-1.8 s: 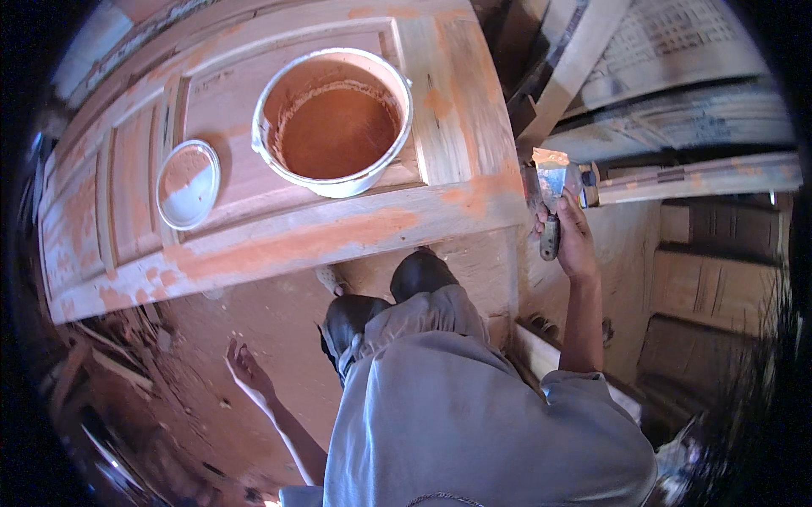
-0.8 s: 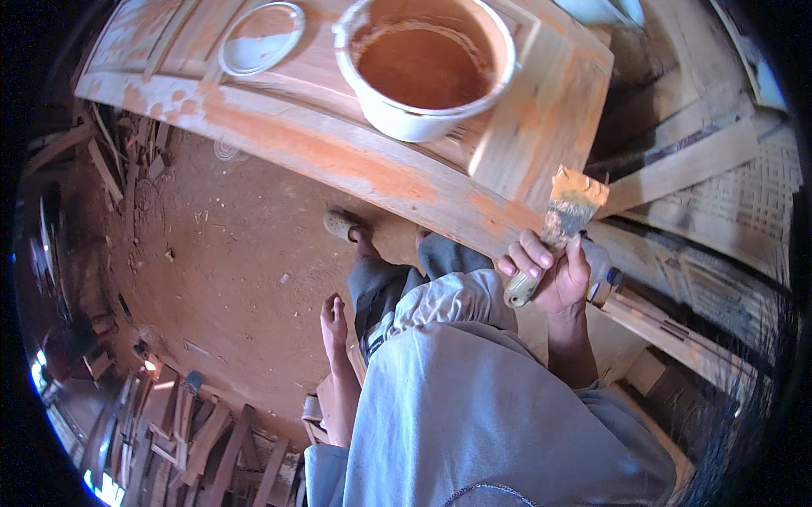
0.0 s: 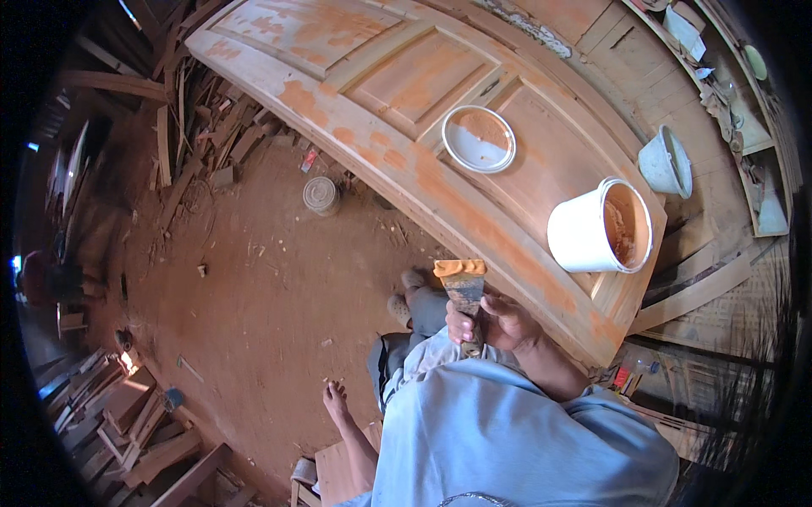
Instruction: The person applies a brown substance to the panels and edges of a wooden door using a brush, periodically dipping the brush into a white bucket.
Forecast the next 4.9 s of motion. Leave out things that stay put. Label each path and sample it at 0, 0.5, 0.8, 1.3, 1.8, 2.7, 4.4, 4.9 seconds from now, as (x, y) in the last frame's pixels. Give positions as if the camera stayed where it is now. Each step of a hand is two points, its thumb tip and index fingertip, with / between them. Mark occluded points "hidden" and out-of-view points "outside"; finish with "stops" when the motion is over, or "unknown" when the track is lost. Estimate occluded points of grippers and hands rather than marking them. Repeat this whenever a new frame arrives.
putty knife with metal blade: (467, 305) (364, 174) (319, 98) (258, 74) (195, 75) (239, 22) (204, 33) (211, 33)
left hand: (328, 381)/(333, 380) (327, 327)/(330, 331) (260, 273)/(267, 281) (236, 259)/(245, 268) (158, 182)/(163, 192) (180, 109)/(179, 111) (185, 59)/(192, 59) (200, 167)/(203, 174)
right hand: (489, 297)/(453, 304) (380, 154)/(363, 184) (333, 82)/(316, 100) (269, 61)/(258, 71) (204, 62)/(198, 70) (249, 16)/(240, 19) (203, 35)/(206, 31) (209, 33)/(214, 32)

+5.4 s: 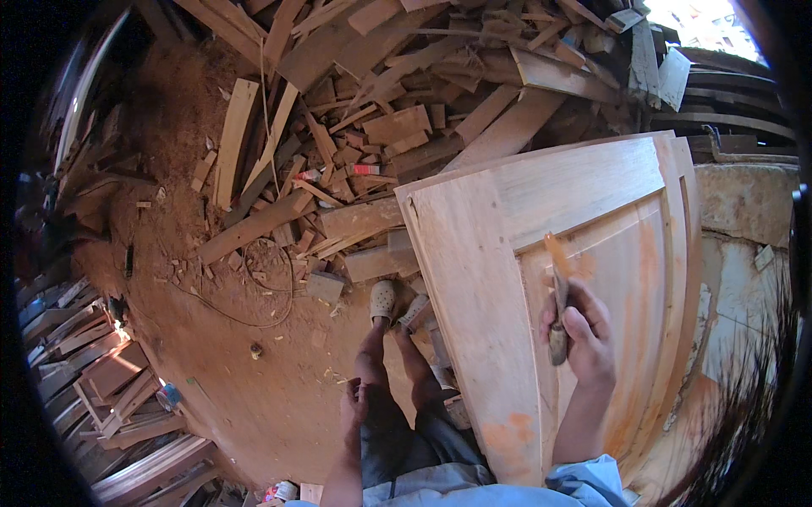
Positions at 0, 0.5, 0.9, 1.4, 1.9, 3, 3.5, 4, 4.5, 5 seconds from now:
putty knife with metal blade: (560, 298) (525, 222) (519, 209) (515, 196) (520, 198) (501, 271) (577, 198) (512, 163) (534, 192) (484, 226)
left hand: (360, 383)/(356, 379) (330, 348)/(326, 346) (373, 347)/(333, 333) (373, 341)/(336, 333) (373, 340)/(337, 334) (371, 328)/(335, 321) (369, 328)/(334, 323) (366, 327)/(332, 323) (370, 321)/(336, 317) (366, 322)/(333, 316)
right hand: (577, 305)/(553, 279) (505, 215)/(534, 215) (497, 205)/(533, 203) (492, 190)/(530, 192) (502, 193)/(537, 196) (497, 288)/(496, 253) (563, 183)/(555, 188) (494, 165)/(510, 172) (520, 179)/(519, 163) (482, 249)/(474, 205)

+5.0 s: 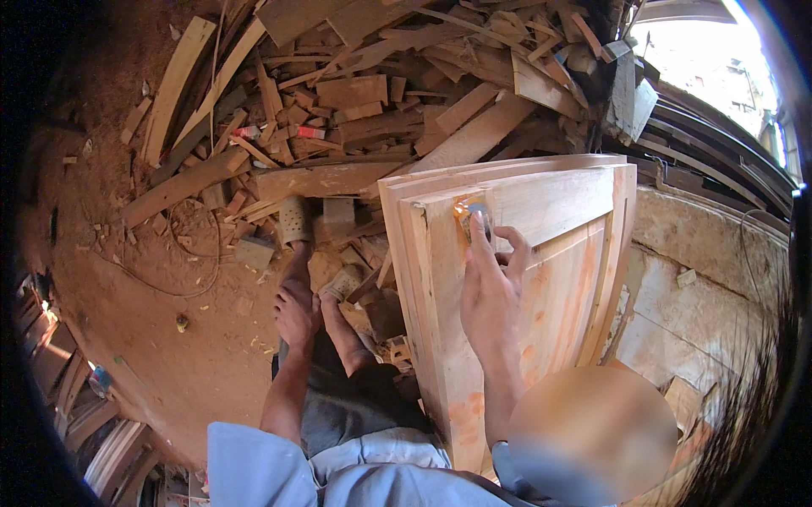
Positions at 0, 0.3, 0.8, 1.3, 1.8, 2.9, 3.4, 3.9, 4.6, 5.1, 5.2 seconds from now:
putty knife with metal blade: (482, 238) (484, 250) (512, 229) (493, 236) (489, 315) (502, 235) (519, 333) (526, 311) (474, 295) (487, 278) (488, 275)
right hand: (475, 257)/(477, 218) (476, 270)/(476, 233) (509, 239)/(506, 199) (484, 231)/(482, 203) (486, 313)/(483, 282) (487, 232)/(484, 208) (506, 336)/(499, 299) (514, 307)/(526, 268) (467, 308)/(475, 268) (484, 305)/(470, 269) (488, 302)/(474, 269)

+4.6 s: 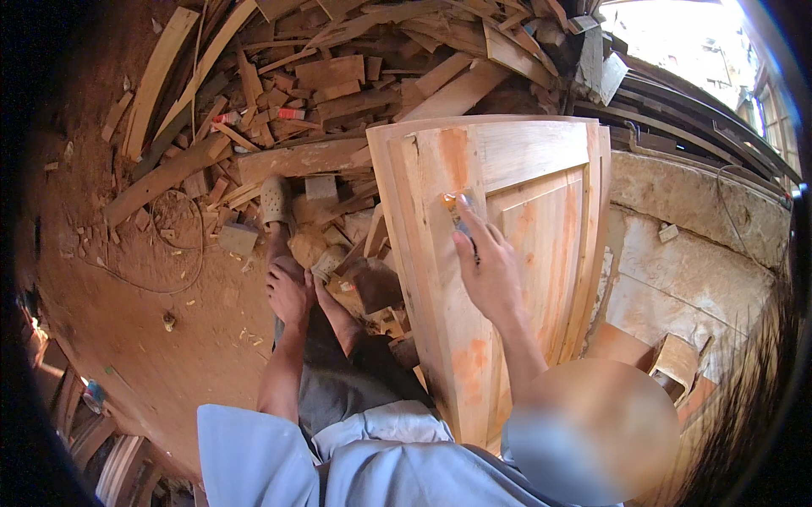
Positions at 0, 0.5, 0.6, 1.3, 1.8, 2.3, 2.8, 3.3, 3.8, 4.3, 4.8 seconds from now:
putty knife with metal blade: (464, 229) (476, 206) (477, 206) (499, 233) (491, 250) (475, 228) (468, 246) (470, 227) (525, 198) (519, 173) (516, 149)
right hand: (459, 243)/(464, 204) (477, 232)/(460, 200) (479, 232)/(463, 201) (500, 246)/(496, 210) (491, 260)/(483, 229) (475, 248)/(468, 216) (463, 265)/(467, 227) (473, 253)/(468, 224) (525, 201)/(523, 177) (499, 171)/(518, 172) (490, 153)/(514, 152)

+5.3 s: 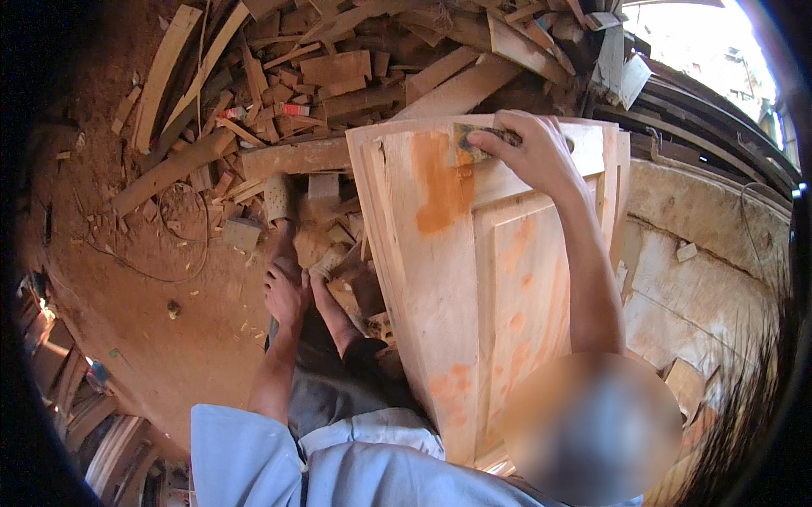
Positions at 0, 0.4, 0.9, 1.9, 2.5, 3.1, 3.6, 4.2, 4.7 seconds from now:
putty knife with metal blade: (500, 139) (526, 148) (472, 164) (525, 184) (502, 142) (501, 131) (523, 143) (506, 154) (482, 150)
right hand: (474, 138)/(505, 144) (520, 145)/(530, 135) (470, 163)/(467, 137) (524, 180)/(519, 178) (474, 135)/(501, 138) (479, 123)/(503, 134) (510, 134)/(532, 149) (492, 152)/(497, 125) (477, 154)/(482, 147)

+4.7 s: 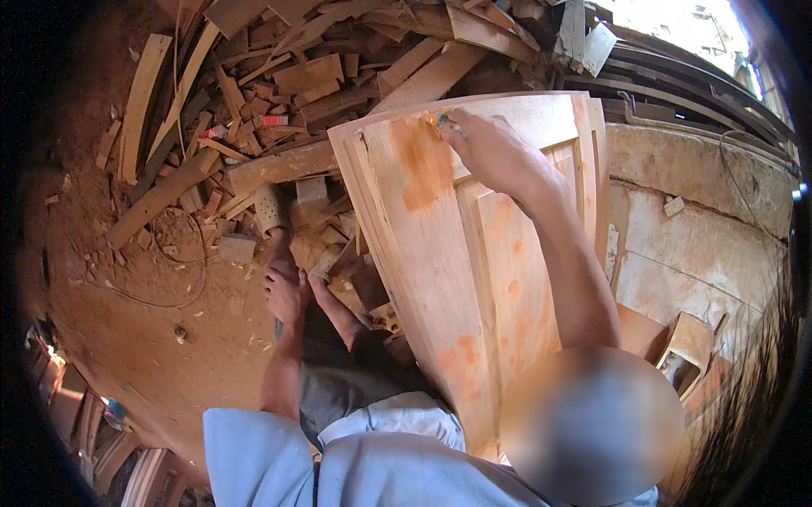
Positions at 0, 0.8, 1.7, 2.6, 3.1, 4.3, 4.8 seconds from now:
putty knife with metal blade: (454, 129) (498, 300) (439, 311) (417, 306) (412, 265) (415, 322) (420, 333)
left hand: (302, 272)/(267, 271) (297, 276)/(263, 276) (267, 267)/(254, 258) (222, 201)/(212, 203) (205, 189)/(199, 193) (197, 178)/(195, 182) (198, 183)/(196, 188)
right hand: (449, 133)/(454, 127) (506, 277)/(495, 254) (431, 321)/(435, 298) (404, 306)/(420, 293) (415, 263)/(412, 274) (398, 319)/(419, 310) (410, 327)/(429, 320)

